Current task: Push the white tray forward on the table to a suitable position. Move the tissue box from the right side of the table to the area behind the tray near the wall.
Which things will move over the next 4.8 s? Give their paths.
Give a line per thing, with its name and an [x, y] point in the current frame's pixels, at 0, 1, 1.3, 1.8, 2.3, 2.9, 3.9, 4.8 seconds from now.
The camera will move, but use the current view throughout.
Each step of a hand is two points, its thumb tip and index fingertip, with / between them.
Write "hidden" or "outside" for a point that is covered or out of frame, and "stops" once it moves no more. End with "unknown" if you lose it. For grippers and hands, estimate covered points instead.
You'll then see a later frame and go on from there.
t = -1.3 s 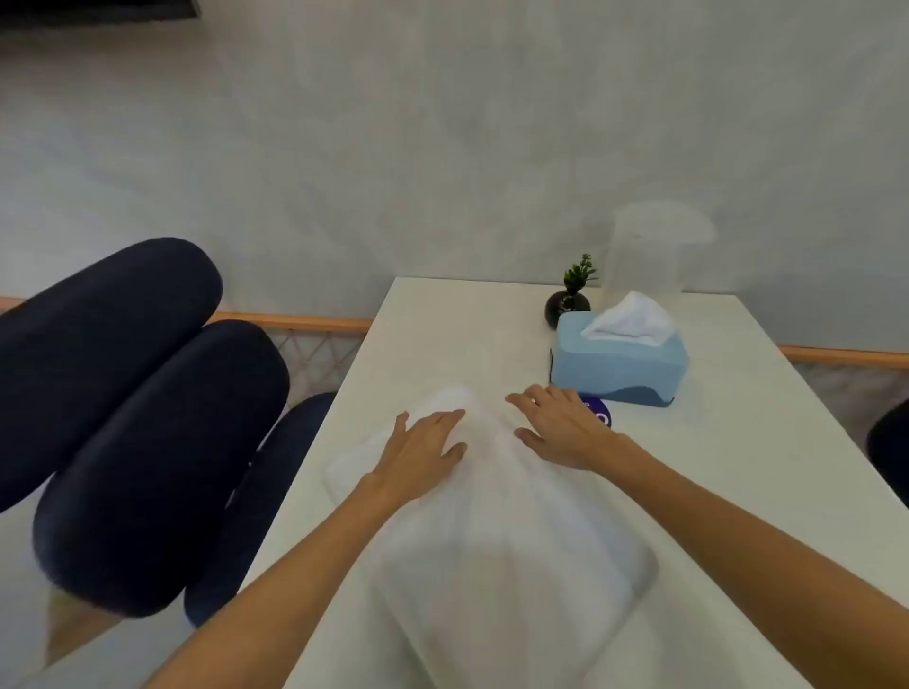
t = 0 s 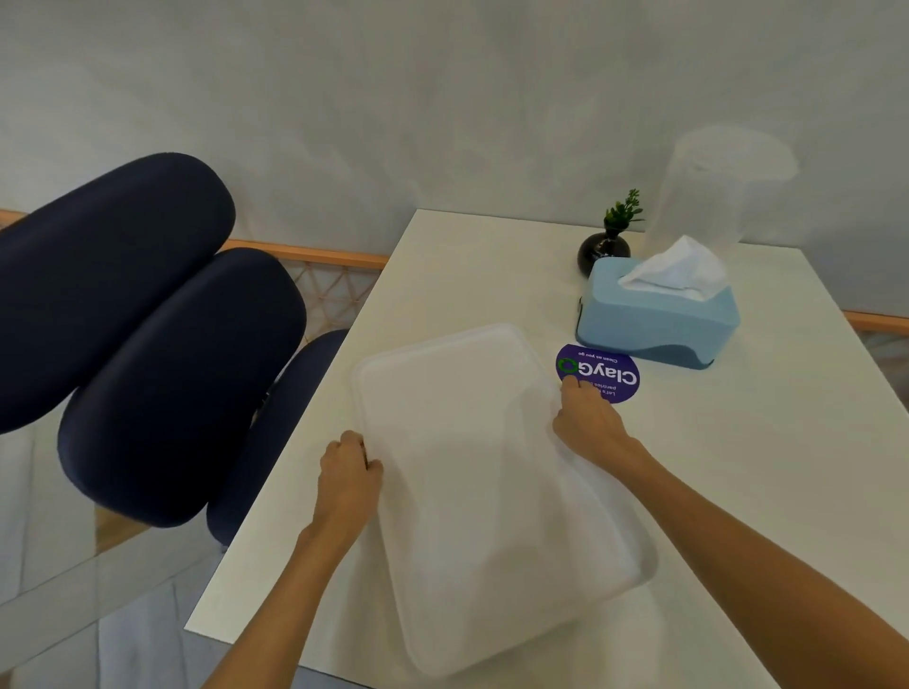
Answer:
white plastic tray: [490, 483] [426, 378] [424, 378] [430, 371] stops
light blue tissue box: [658, 310] [658, 310] [658, 310] [658, 310] [658, 310] [652, 307] [502, 202] [463, 224]
left hand: [373, 461]/[367, 453] [352, 337]/[348, 342] [354, 335]/[356, 335] [476, 317]/[477, 297] [588, 277]/[570, 283] [598, 273]/[616, 301] [436, 177]/[453, 187] [415, 197]/[425, 213]
right hand: [564, 417]/[571, 387] [519, 374]/[527, 367] [519, 373]/[530, 364] [624, 363]/[640, 360] [772, 353]/[763, 359] [734, 292]/[703, 316] [561, 196]/[553, 203] [491, 208]/[502, 222]

